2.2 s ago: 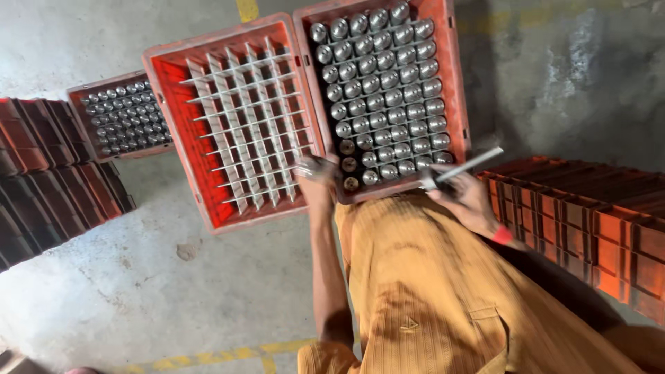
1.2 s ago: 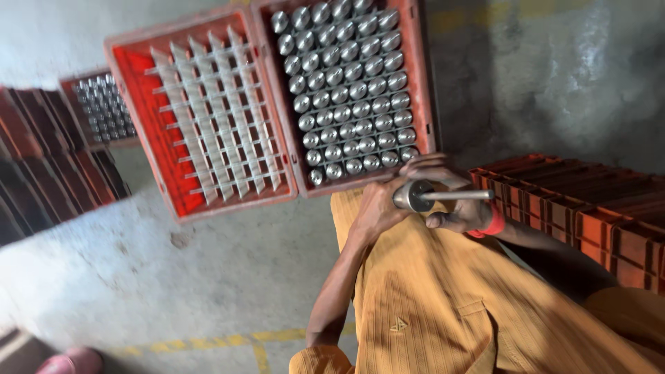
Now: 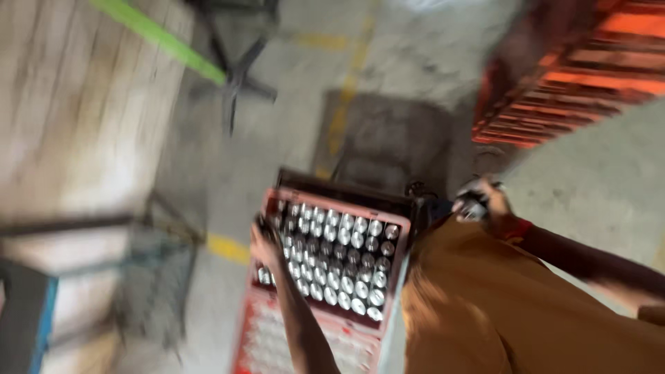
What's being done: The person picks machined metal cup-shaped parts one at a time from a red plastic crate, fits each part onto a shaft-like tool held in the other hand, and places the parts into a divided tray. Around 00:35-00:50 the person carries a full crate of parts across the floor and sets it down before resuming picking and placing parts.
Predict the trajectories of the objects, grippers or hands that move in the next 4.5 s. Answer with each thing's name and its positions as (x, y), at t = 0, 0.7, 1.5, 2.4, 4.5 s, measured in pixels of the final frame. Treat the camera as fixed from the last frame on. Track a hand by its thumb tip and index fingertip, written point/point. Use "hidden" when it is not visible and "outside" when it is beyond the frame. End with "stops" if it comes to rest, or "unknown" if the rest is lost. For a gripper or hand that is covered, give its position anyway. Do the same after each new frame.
metal pin gauge with long shaft: (473, 203) (398, 249) (406, 144) (422, 143) (444, 88)
red crate full of metal parts: (327, 260) (322, 258) (382, 216) (388, 226) (423, 120)
left hand: (270, 217)/(253, 212) (379, 275)/(364, 264) (432, 225)/(394, 230) (387, 295)/(387, 295) (434, 148)/(425, 166)
right hand: (482, 178)/(464, 196) (382, 259)/(385, 259) (399, 171)/(405, 170) (427, 159)/(437, 146) (436, 101)/(454, 88)

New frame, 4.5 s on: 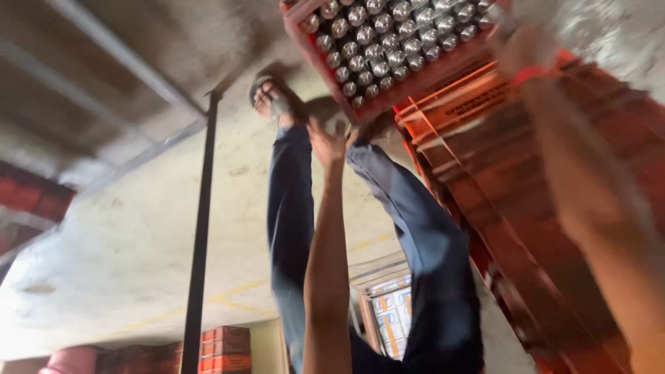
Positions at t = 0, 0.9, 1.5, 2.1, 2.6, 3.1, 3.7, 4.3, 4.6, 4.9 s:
metal pin gauge with long shaft: (501, 23) (482, 352) outside outside outside outside outside hidden outside outside
left hand: (354, 97)/(308, 94) outside outside outside outside outside outside outside/(216, 373) outside outside
right hand: (462, 24)/(502, 44) (436, 350)/(456, 342) outside outside outside outside outside unknown

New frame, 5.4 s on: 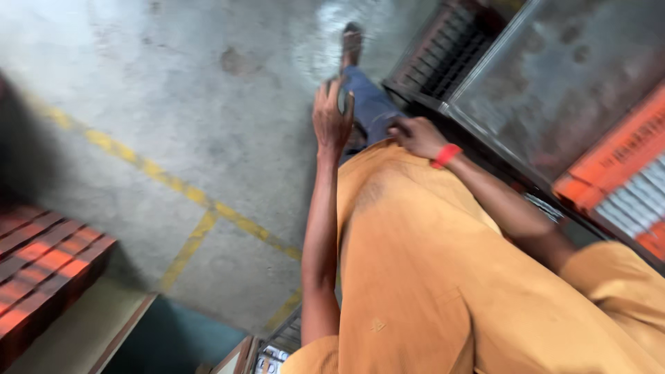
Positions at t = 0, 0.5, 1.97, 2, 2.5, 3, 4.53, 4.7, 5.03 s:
metal pin gauge with long shaft: (400, 128) outside hidden hidden hidden hidden (474, 206) (481, 199) (505, 176)
red crate full of metal parts: outside outside outside outside outside (341, 51) (529, 129) (514, 133) (550, 119)
small dark metal ring gauge: (302, 192) (262, 171) hidden hidden hidden hidden hidden hidden (202, 80)
left hand: (354, 92)/(336, 78) (277, 152)/(271, 156) outside outside outside outside (564, 34)/(590, 10) (375, 16)/outside (218, 64)/(217, 66)
right hand: (389, 128)/(389, 125) outside/(417, 9) unknown

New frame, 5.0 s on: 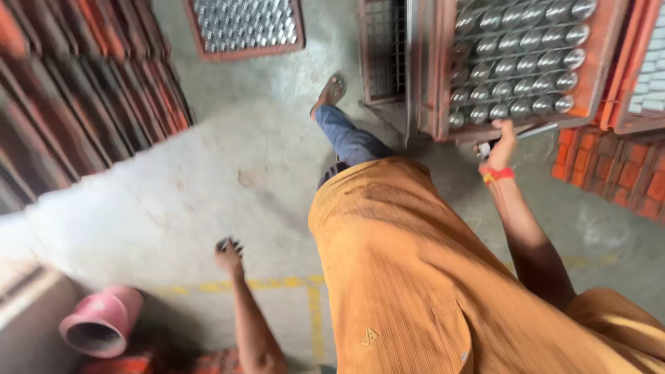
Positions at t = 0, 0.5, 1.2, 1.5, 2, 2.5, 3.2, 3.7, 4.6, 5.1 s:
metal pin gauge with long shaft: (511, 138) (519, 122) (541, 148) (548, 157) (560, 170) outside outside outside outside outside
red crate with white grid dividers: (642, 68) (642, 68) (642, 68) (642, 68) (642, 68) (642, 68) (642, 68) outside outside outside
red crate full of metal parts: (514, 57) (516, 72) (503, 48) stops
small dark metal ring gauge: (226, 246) (309, 236) (436, 159) (475, 162) (460, 172) (449, 166) (434, 157) (433, 172) (475, 172) (485, 157)
left hand: (227, 227)/(228, 227) (315, 224)/(305, 225) (449, 151)/(437, 144) (487, 147)/(482, 145) (473, 158)/(462, 153) (460, 220)/(449, 221) (445, 139)/(442, 141) (444, 160)/(438, 161) (483, 159)/(471, 162) (494, 145)/(484, 148)
right hand: (502, 114)/(492, 118) (505, 86)/(485, 100) (527, 179)/(529, 183) (564, 166)/(563, 165) (541, 170)/(532, 162) outside/(655, 125) outside outside/(664, 73) outside outside

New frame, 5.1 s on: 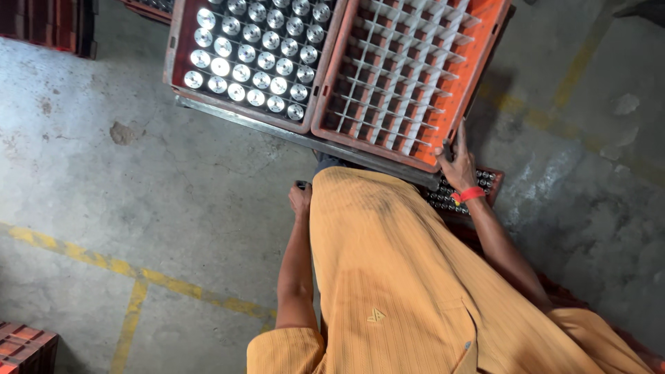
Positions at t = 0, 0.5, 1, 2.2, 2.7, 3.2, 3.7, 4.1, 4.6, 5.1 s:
metal pin gauge with long shaft: (455, 143) (477, 156) (391, 143) (377, 173) (374, 140) (393, 161) (441, 154) (454, 159) (397, 153) (385, 166)
small dark metal ring gauge: (301, 185) (271, 156) hidden hidden hidden hidden hidden hidden hidden hidden
machined metal cup part: (295, 111) (295, 111) (295, 111) (283, 91) (320, 149) (361, 175) (351, 167) (332, 128) stops
machined metal cup part: (299, 92) (299, 92) (299, 92) (299, 92) (299, 92) (299, 92) (299, 92) (299, 92) (299, 92) (220, 90)
left hand: (310, 177)/(305, 178) (278, 150)/(272, 142) (294, 131)/(306, 107) (290, 117)/(302, 92) (330, 160)/(321, 146) (374, 193)/(363, 178) (356, 179)/(340, 159) (317, 148)/(332, 136) (295, 121)/(290, 96) (210, 106)/(219, 81)
right hand: (433, 145)/(463, 113) (483, 131)/(474, 139) (395, 141)/(376, 146) (352, 181)/(359, 170) (343, 157)/(354, 136) (377, 195)/(380, 159) (416, 162)/(416, 161) (432, 164)/(435, 153) (372, 164)/(379, 151) (357, 173)/(368, 162)

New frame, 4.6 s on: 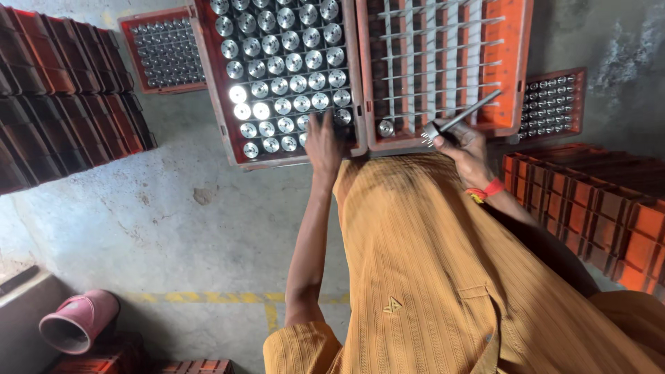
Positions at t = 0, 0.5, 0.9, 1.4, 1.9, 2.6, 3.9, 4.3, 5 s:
metal pin gauge with long shaft: (457, 118) (449, 136) (401, 130) (421, 146) (449, 146) (561, 88) (487, 137) (460, 150) (447, 139)
machined metal cup part: (343, 116) (279, 152) (340, 173) (377, 170) (412, 163) (393, 118) (405, 126) stops
machined metal cup part: (341, 98) (341, 98) (341, 98) (341, 98) (341, 98) (341, 98) (341, 98) (341, 98) (352, 148)
left hand: (341, 130)/(328, 111) (275, 167)/(269, 138) (357, 176)/(341, 162) (388, 176)/(378, 165) (421, 173)/(413, 153) (383, 125)/(380, 116) (398, 160)/(396, 146) (356, 117)/(341, 98) (372, 146)/(364, 145)
right hand: (435, 140)/(436, 124) (423, 155)/(428, 138) (380, 164)/(380, 137) (394, 176)/(398, 147) (423, 178)/(422, 146) (523, 108)/(530, 89) (454, 151)/(460, 135) (430, 168)/(435, 150) (418, 164)/(424, 141)

